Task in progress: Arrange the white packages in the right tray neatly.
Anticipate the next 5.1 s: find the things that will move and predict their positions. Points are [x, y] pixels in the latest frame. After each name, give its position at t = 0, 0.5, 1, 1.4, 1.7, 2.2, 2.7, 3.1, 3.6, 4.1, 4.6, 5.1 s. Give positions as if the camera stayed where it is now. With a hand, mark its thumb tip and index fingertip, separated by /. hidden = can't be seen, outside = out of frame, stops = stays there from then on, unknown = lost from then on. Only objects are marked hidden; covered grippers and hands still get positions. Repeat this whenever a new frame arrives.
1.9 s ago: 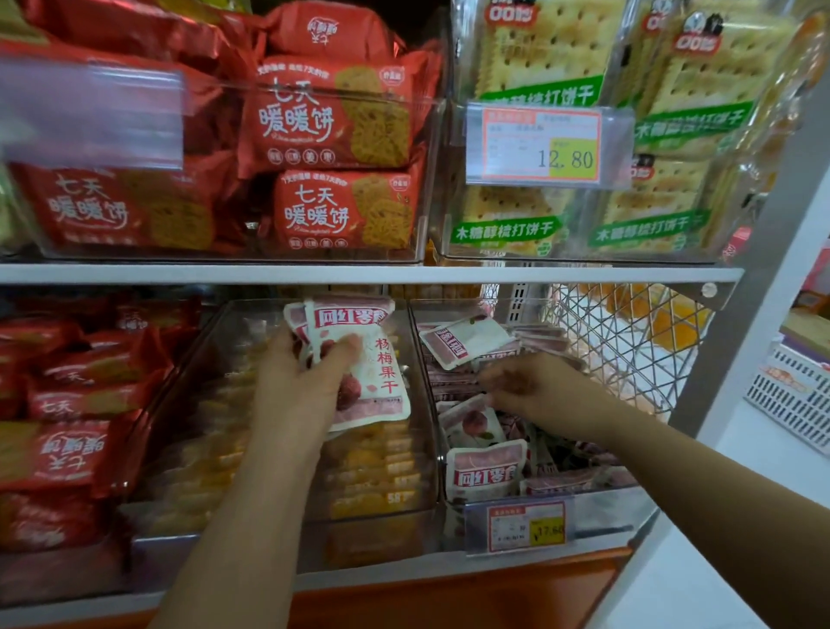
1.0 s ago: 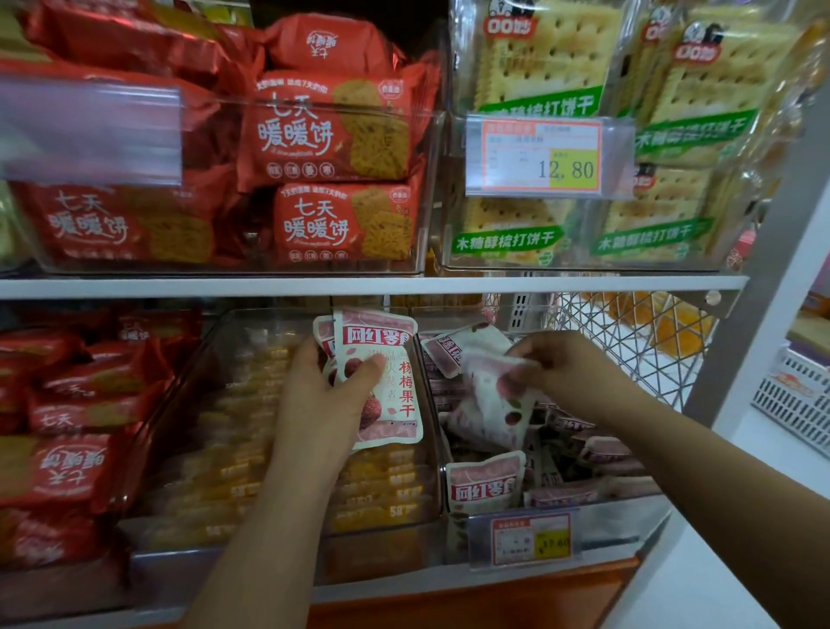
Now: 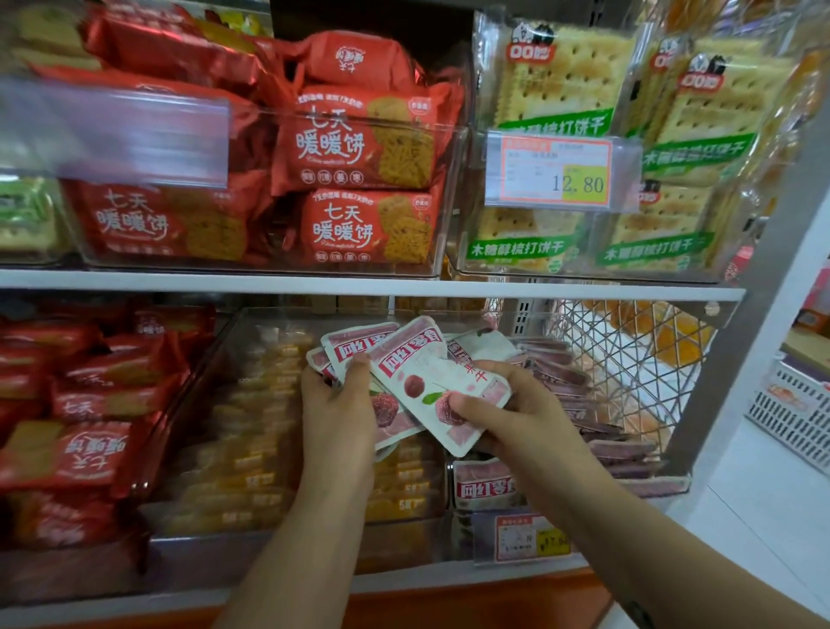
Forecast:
bunch of white and pink snack packets: [363, 379] [377, 365] [370, 358] [368, 359] [371, 360] [376, 361] [368, 358] [370, 359] [366, 359] [374, 361] [380, 360] [368, 356]
white and pink bayberry packet: [438, 384] [417, 385] [405, 376] [403, 375] [407, 376] [412, 379] [405, 374] [406, 374] [402, 374] [409, 378] [414, 377] [404, 368]
white and pink bayberry packet: hidden hidden hidden [479, 402] [481, 466] [475, 467] [500, 430] [476, 444] [482, 439] [484, 481] [489, 473] [489, 473]
left hand: [364, 350]/[349, 346] [397, 345]/[360, 332] [385, 339]/[350, 327] [381, 337]/[350, 328] [385, 341]/[351, 332] [392, 344]/[357, 334] [381, 336]/[348, 327] [382, 336]/[351, 329] [379, 335]/[344, 327] [386, 341]/[352, 333] [392, 339]/[357, 330] [380, 331]/[350, 321]
right hand: [445, 403]/[459, 370] [475, 346]/[471, 375] [450, 448]/[434, 415] [494, 376]/[506, 378] [491, 447]/[493, 456] [477, 456]/[470, 473] [512, 373]/[504, 381] [519, 456]/[481, 438] [491, 401]/[501, 403] [479, 463]/[486, 472] [498, 381]/[483, 374] [491, 334]/[470, 324]

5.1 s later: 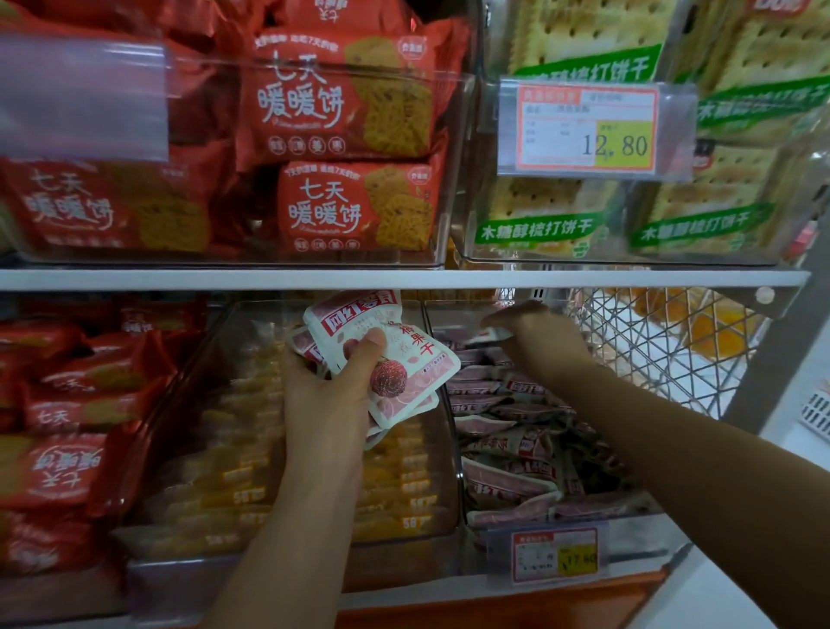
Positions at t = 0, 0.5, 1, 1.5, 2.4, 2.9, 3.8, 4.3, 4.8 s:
bunch of white and pink snack packets: [366, 357] [377, 358] [379, 359] [540, 378] [524, 439] [509, 426] [499, 433] [493, 424] [497, 432]
white and pink bayberry packet: [499, 327] [522, 331] [544, 335] stops
left hand: [378, 329]/[346, 318] [392, 338]/[356, 325] [394, 338]/[357, 321] [556, 382]/[516, 291] [528, 433]/[530, 395] [492, 396]/[515, 383] [508, 368]/[496, 386] [499, 388]/[505, 390] [479, 417]/[468, 410]
right hand: [503, 326]/[480, 315] [539, 363]/[518, 328] [521, 392]/[522, 389] [528, 385]/[541, 382] [557, 437]/[578, 421] [538, 445]/[541, 406] [520, 462]/[504, 426] [518, 450]/[542, 438] [531, 466]/[513, 420]

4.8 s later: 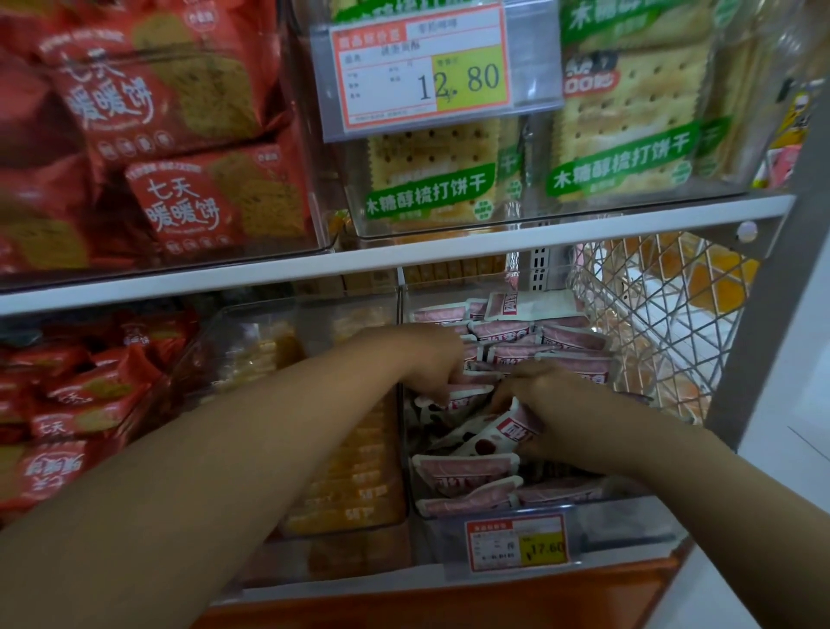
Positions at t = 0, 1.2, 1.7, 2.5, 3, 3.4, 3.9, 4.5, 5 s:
white and pink bayberry packet: hidden hidden [517, 402] [515, 287] stops
white and pink bayberry packet: hidden [522, 441] [522, 441] [522, 441] [522, 441] [522, 441] [525, 443] [527, 391] [529, 341]
left hand: [455, 401]/[447, 394] [469, 411]/[523, 364] [465, 428]/[469, 399] [465, 420]/[482, 386] [464, 413]/[482, 382] [461, 410]/[466, 399] [455, 415]/[464, 410] [454, 417]/[452, 412] [454, 413]/[469, 410]
right hand: [502, 450]/[486, 402] [519, 397]/[507, 360] [527, 387]/[526, 387] [568, 256]/[563, 268] [534, 319]/[532, 283] [525, 395]/[514, 382] [531, 445]/[504, 422] [516, 434]/[506, 431] [561, 322]/[560, 328]

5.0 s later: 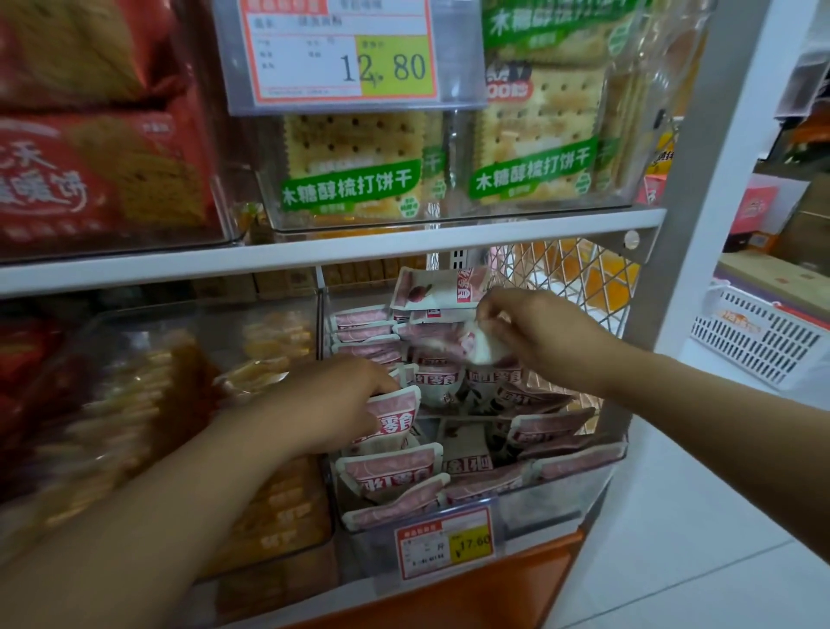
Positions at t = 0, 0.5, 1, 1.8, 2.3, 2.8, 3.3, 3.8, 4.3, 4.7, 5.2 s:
white and pink bayberry packet: [454, 341] [368, 325] [371, 338] stops
white and pink bayberry packet: [467, 450] [467, 450] [467, 450] [469, 460] [465, 463] [466, 459] [454, 298] [395, 290] stops
left hand: [382, 417]/[396, 414] [379, 419]/[374, 419] [385, 419]/[399, 400] [385, 420]/[399, 402] [388, 421]/[398, 408] [388, 416]/[402, 399] [384, 414]/[408, 384] [385, 412]/[406, 392] [386, 417]/[403, 398] [386, 418]/[403, 398] [381, 410]/[374, 418]
right hand: [482, 321]/[481, 328] [393, 297]/[386, 294] [443, 423]/[439, 420] [448, 462]/[406, 394] [441, 465]/[422, 419] [430, 452]/[435, 433] [472, 280]/[472, 281] [433, 295]/[426, 301] [420, 432]/[415, 436] [417, 441]/[418, 435] [441, 396]/[459, 412]

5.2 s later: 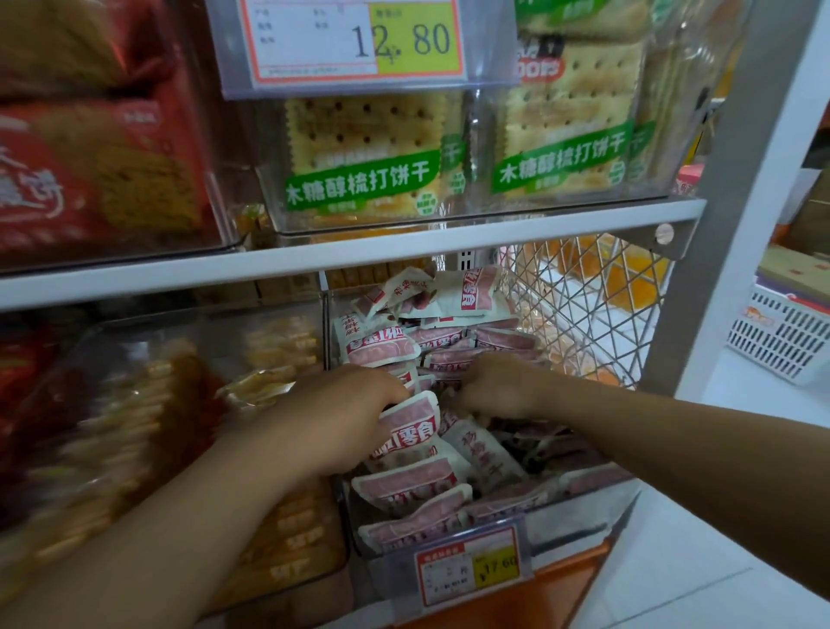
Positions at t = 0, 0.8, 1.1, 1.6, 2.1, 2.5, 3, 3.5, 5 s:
bunch of white and pink snack packets: [407, 425] [461, 453] [439, 436] [429, 444] [429, 437] [439, 437] stops
white and pink bayberry packet: [396, 292] [396, 292] [396, 292] [396, 292] [396, 292] [396, 292] [396, 292] [396, 296] [555, 379]
white and pink bayberry packet: [480, 451] [506, 387] [517, 393] [532, 404] [499, 483] [510, 468] [527, 474] stops
left hand: [393, 421]/[386, 430] [480, 465]/[479, 439] [440, 456]/[421, 458] [427, 450]/[402, 445] [406, 470]/[391, 457] [418, 426]/[401, 427] [394, 317]/[386, 275] [344, 331]/[347, 290] [405, 377]/[389, 319]
right hand: [455, 404]/[475, 421] [526, 361]/[535, 379] [547, 361]/[554, 380] [569, 393]/[541, 372] [520, 460]/[520, 460] [518, 440]/[507, 459] [491, 384]/[487, 391] [497, 354]/[491, 306] [532, 355]/[535, 347]

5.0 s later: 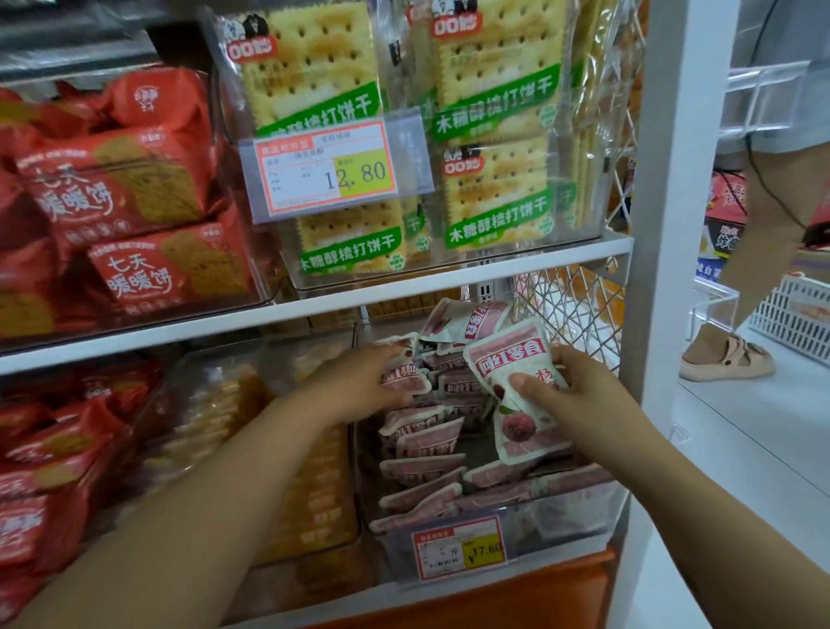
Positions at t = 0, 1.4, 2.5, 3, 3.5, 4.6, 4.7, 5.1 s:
bunch of white and pink snack packets: [425, 436] [425, 436] [425, 436] [425, 436] [425, 436] [405, 450] [406, 453] [408, 459]
white and pink bayberry packet: [467, 322] hidden [460, 322] [463, 329] [475, 375] [474, 411] [474, 418] [471, 425]
white and pink bayberry packet: [521, 389] [482, 356] [471, 424] [471, 424] hidden hidden hidden hidden
left hand: [416, 391]/[405, 342] [395, 331]/[393, 337] [455, 418]/[458, 384] [443, 373]/[442, 318] [452, 369]/[463, 361] [395, 412]/[397, 407] [393, 417]/[397, 414] [397, 435]/[404, 434]
right hand: [511, 370]/[516, 363] [480, 360]/[486, 314] [488, 337]/[484, 323] [488, 325]/[485, 320] [487, 374]/[487, 349] [489, 393]/[474, 386] [493, 403]/[470, 405] [492, 355]/[485, 342]

